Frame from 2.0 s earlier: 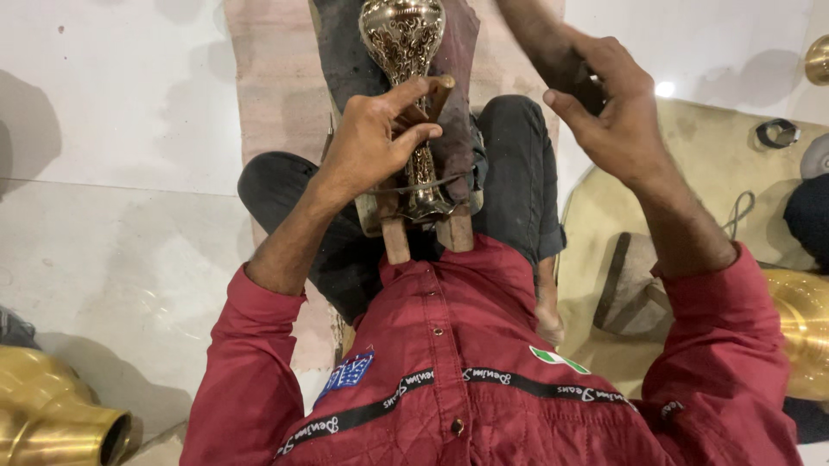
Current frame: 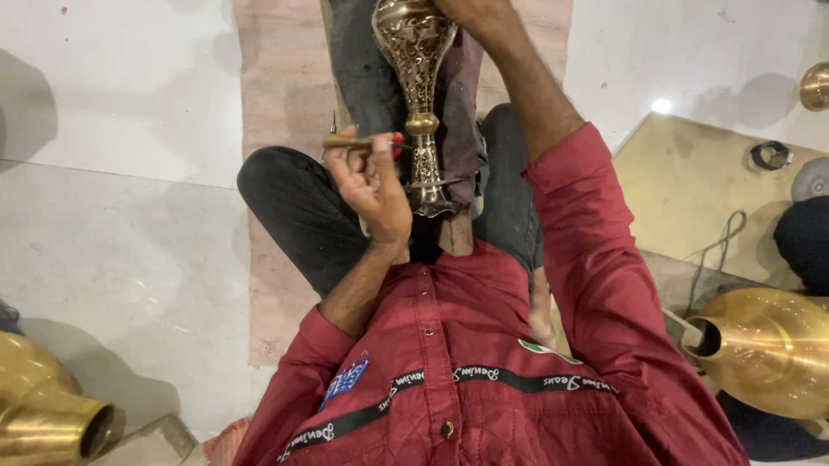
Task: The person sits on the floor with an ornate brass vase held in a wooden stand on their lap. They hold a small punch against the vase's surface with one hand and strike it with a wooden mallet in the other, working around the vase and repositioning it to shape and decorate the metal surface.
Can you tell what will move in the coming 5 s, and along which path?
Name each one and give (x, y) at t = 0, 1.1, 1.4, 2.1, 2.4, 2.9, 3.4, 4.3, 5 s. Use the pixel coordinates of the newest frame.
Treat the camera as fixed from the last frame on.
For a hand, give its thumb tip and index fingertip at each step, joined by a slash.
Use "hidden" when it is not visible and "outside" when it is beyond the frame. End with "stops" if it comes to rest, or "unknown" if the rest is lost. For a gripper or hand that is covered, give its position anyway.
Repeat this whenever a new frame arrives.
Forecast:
small punch with red band: (367, 141) (374, 168) (390, 171) (406, 131) (404, 141) (408, 136) (411, 143) stops
wooden stick mallet: hidden hidden hidden (503, 123) (486, 104) (528, 78) (513, 79) (523, 78) (523, 80)
left hand: (384, 146)/(353, 129) (388, 170)/(380, 168) (400, 173)/(397, 155) (422, 152)/(413, 118) (420, 157)/(409, 123) (421, 155)/(407, 117) (421, 155)/(418, 122) (428, 157)/(412, 121) (430, 155)/(413, 116)

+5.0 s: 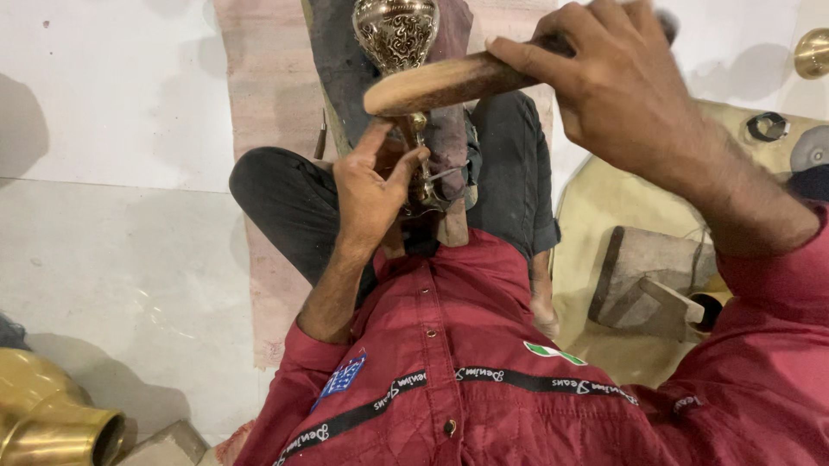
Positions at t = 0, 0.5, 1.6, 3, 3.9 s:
wooden stick mallet: (512, 65) (488, 41) (480, 49) (494, 76) (503, 63)
left hand: (423, 148)/(403, 109) (415, 151)/(401, 108) (421, 157)/(407, 120) (423, 164)/(411, 127) (424, 168)/(415, 126)
right hand: (552, 69)/(497, 46) (542, 86)/(513, 17) (559, 88)/(523, 31) (540, 97)/(504, 48) (558, 93)/(531, 38)

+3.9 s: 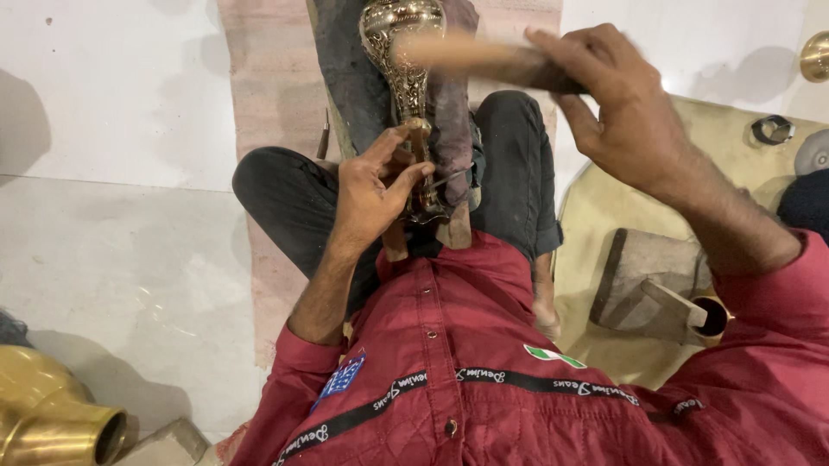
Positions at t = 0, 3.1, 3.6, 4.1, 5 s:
small punch with red band: (420, 150) (383, 151) (423, 157) (430, 154) (428, 152)
wooden stick mallet: (508, 63) (473, 7) (487, 96) (513, 77) (531, 96)
left hand: (427, 168)/(418, 126) (396, 165)/(386, 130) (427, 178)/(433, 135) stops
right hand: (563, 95)/(535, 39) outside/(446, 0) (524, 144)/(520, 81) (547, 134)/(535, 57) (559, 113)/(515, 77)

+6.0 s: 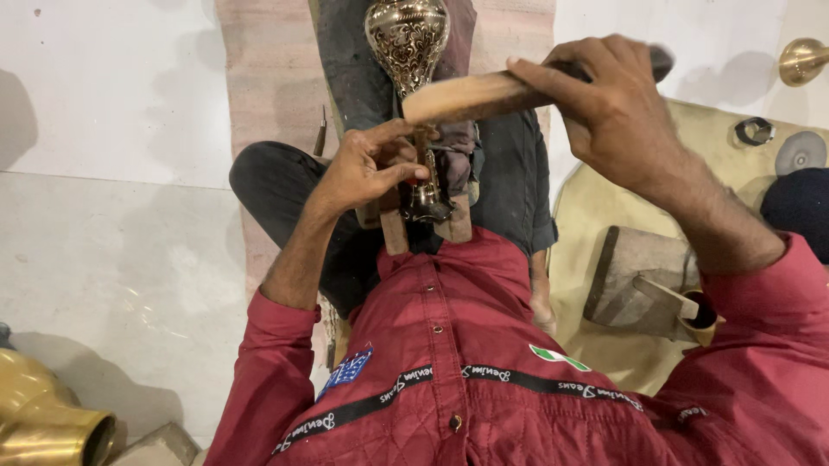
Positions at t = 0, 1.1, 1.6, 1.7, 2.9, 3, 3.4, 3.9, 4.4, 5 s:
wooden stick mallet: (528, 88) (523, 56) (508, 92) (524, 95) (549, 54) (532, 86) (513, 81) (517, 70) (542, 54) (545, 58)
left hand: (418, 167)/(423, 121) (416, 171)/(425, 129) (429, 168)/(428, 123) stops
right hand: (556, 97)/(513, 68) (536, 108)/(534, 36) (537, 116)/(511, 74) (544, 106)/(510, 79) (543, 100)/(553, 33) (554, 89)/(523, 61) (543, 111)/(519, 62) (549, 92)/(525, 48) (543, 100)/(549, 48) (539, 97)/(543, 35)

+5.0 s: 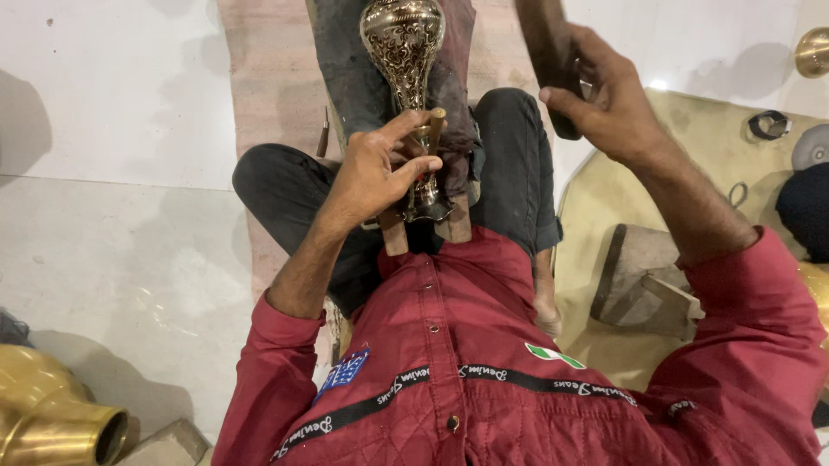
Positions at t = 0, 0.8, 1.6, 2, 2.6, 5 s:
small punch with red band: (431, 140) (432, 141) (432, 141) (435, 140) (357, 100) (373, 155)
wooden stick mallet: (549, 54) (529, 86) (522, 85) (551, 51) (518, 104) (465, 32)
left hand: (437, 164)/(440, 113) (435, 164)/(437, 115) (438, 163)/(445, 113) (437, 165)/(448, 114) (374, 113)/(356, 69) (376, 167)/(385, 170)
right hand: (544, 93)/(547, 31) (557, 90)/(529, 63) (549, 95)/(544, 54) (552, 97)/(565, 34) (539, 128)/(523, 83) outside

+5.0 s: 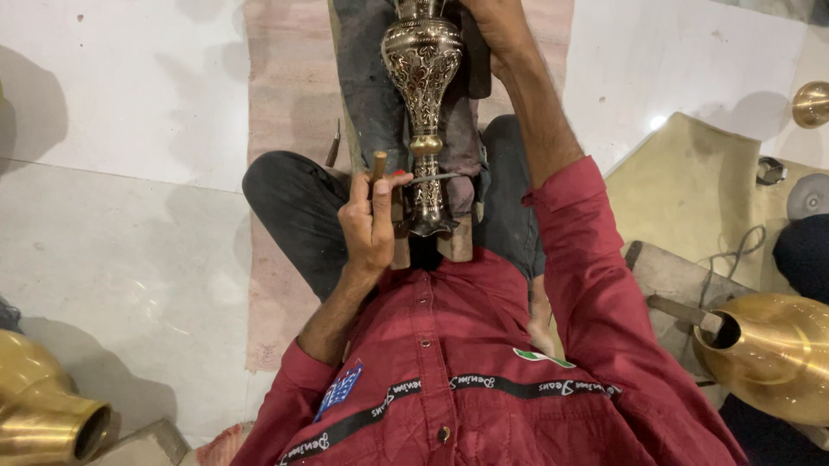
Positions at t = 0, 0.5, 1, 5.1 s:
small punch with red band: (380, 168) (376, 169) (376, 169) (380, 189)
left hand: (382, 180)/(390, 184) (379, 180)/(390, 189) (378, 181)/(389, 187) (424, 233)/(394, 182)

